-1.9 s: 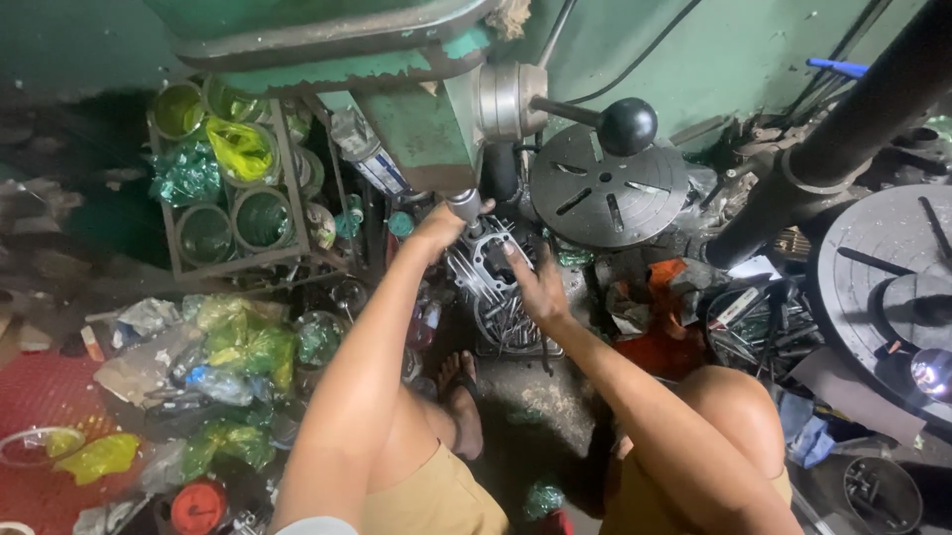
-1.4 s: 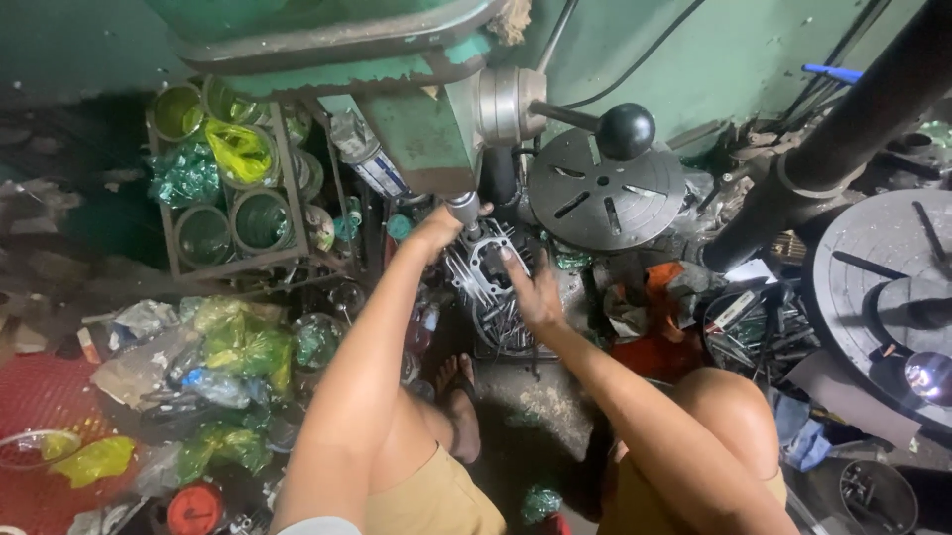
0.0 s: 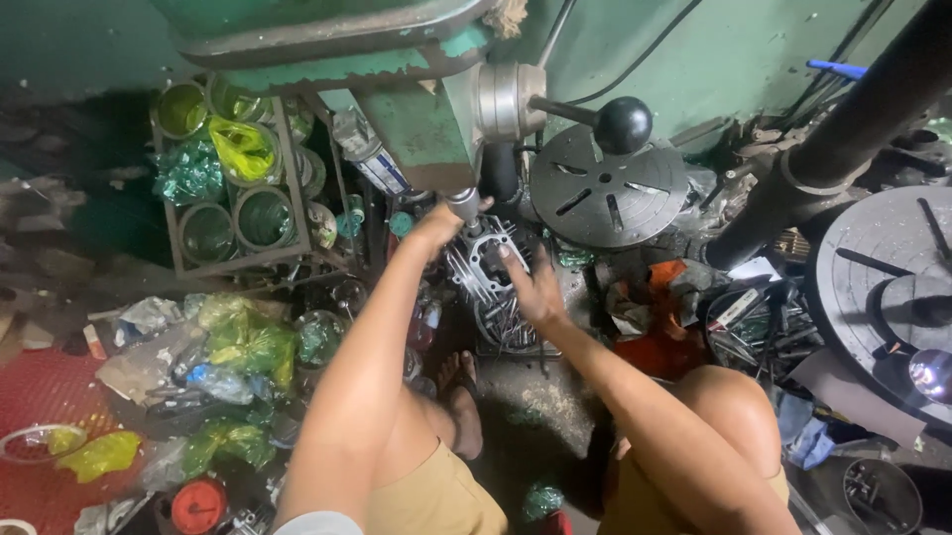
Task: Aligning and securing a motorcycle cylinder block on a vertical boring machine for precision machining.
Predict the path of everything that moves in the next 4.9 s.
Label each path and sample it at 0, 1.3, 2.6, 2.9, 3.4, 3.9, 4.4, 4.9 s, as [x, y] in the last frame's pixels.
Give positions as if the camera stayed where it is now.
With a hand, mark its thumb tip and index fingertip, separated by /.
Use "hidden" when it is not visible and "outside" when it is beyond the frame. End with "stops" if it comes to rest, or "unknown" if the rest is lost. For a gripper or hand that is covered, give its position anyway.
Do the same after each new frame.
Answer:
left hand: [486, 204]/[483, 202] [487, 204]/[479, 199] [481, 201]/[482, 197] [486, 205]/[487, 201] [489, 204]/[484, 202] [461, 214]/[463, 216] [467, 207]/[471, 214] [468, 202]/[467, 216]
right hand: [499, 247]/[539, 250] [497, 247]/[531, 245] [498, 251]/[537, 252] [495, 253]/[539, 255] [498, 249]/[535, 250] [509, 239]/[524, 238] [508, 242]/[527, 243] [513, 245]/[526, 247]

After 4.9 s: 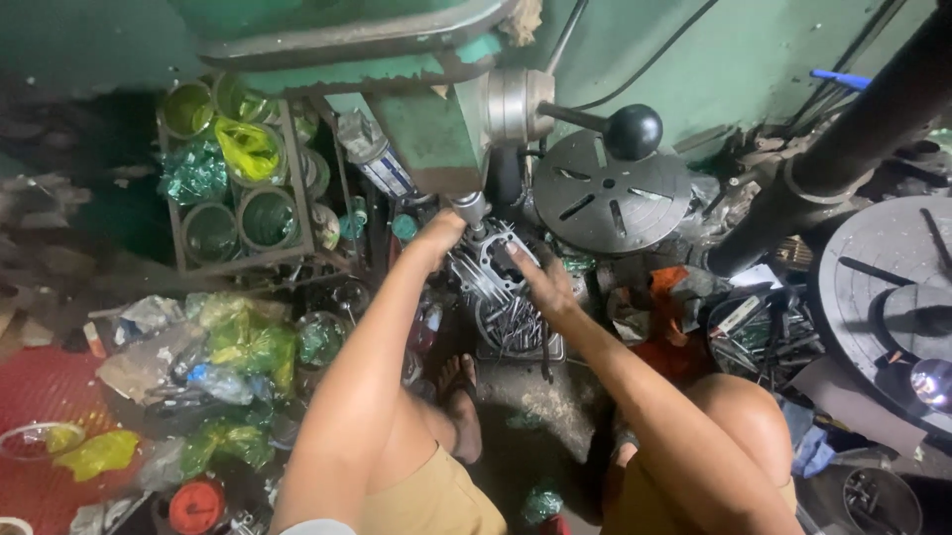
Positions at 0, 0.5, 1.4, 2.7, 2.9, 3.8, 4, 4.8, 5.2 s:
left hand: [474, 205]/[472, 219] [478, 203]/[483, 214] [486, 194]/[483, 202] [492, 198]/[484, 204] [482, 195]/[482, 204] [479, 194]/[482, 205] [484, 194]/[486, 205] stops
right hand: [518, 248]/[531, 251] [507, 247]/[525, 252] [504, 253]/[534, 255] [504, 255]/[528, 255] [505, 256]/[527, 256] [502, 256]/[529, 254] stops

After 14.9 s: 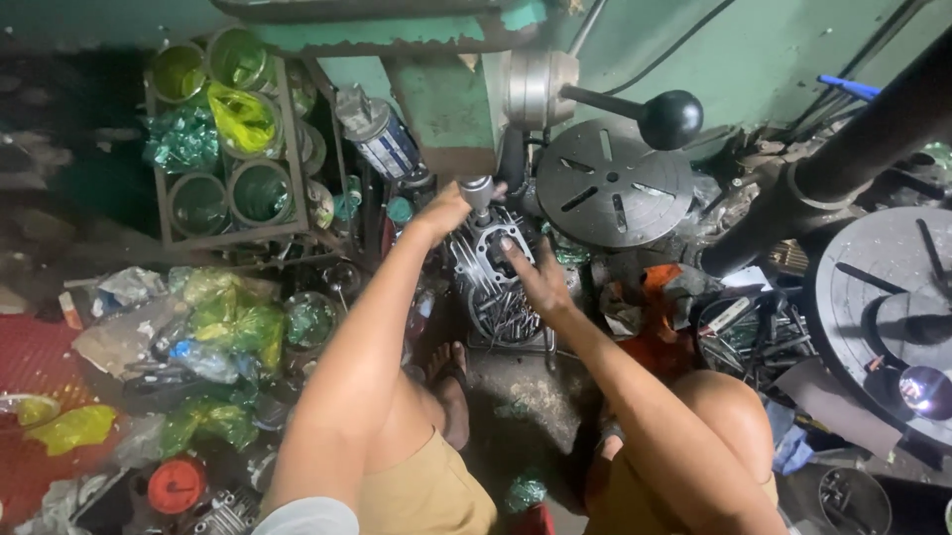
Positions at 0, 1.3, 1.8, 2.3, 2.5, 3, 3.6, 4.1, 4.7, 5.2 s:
long metal rod tool: [549, 351] [549, 351] [549, 351] hidden hidden hidden hidden hidden [678, 335] [691, 261]
left hand: [490, 186]/[497, 188] [491, 188]/[493, 205] [493, 193]/[486, 202] [478, 193]/[476, 206] [483, 190]/[478, 199] [484, 190]/[478, 197] [337, 37]/[335, 30] [410, 116]/[392, 136] [445, 229]/[454, 239] [446, 222]/[455, 235]
right hand: [500, 243]/[536, 245] [510, 239]/[526, 235] [508, 245]/[531, 242] [500, 241]/[530, 235] [514, 237]/[545, 234] [511, 241]/[538, 234] [510, 247]/[542, 238] [504, 259]/[535, 254] [687, 224]/[688, 222] [752, 203]/[710, 207]

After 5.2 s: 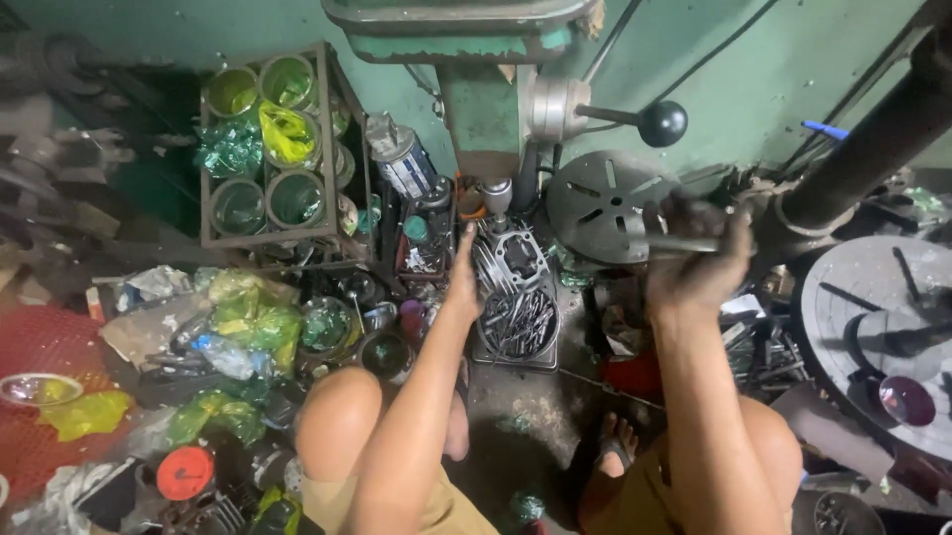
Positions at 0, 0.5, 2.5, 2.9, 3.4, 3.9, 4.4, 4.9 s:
finned aluminium cylinder head: [510, 259] [512, 257] [512, 290] [533, 317] [538, 277] [518, 275] [516, 267] [515, 263]
long metal rod tool: [681, 244] [595, 292] [536, 348] hidden hidden hidden hidden [550, 370]
left hand: [470, 221]/[474, 239] [468, 222]/[473, 243] [483, 268]/[503, 281] [522, 250]/[536, 287] [499, 268]/[510, 278] [480, 258]/[491, 264] [482, 244]/[496, 248] [480, 248]/[490, 250]
right hand: [734, 204]/[700, 208] [601, 261]/[559, 273] [507, 313]/[500, 318] [539, 283]/[547, 276] [538, 282]/[542, 305] [512, 281]/[515, 304] [504, 276]/[509, 302] [534, 289]/[520, 308]

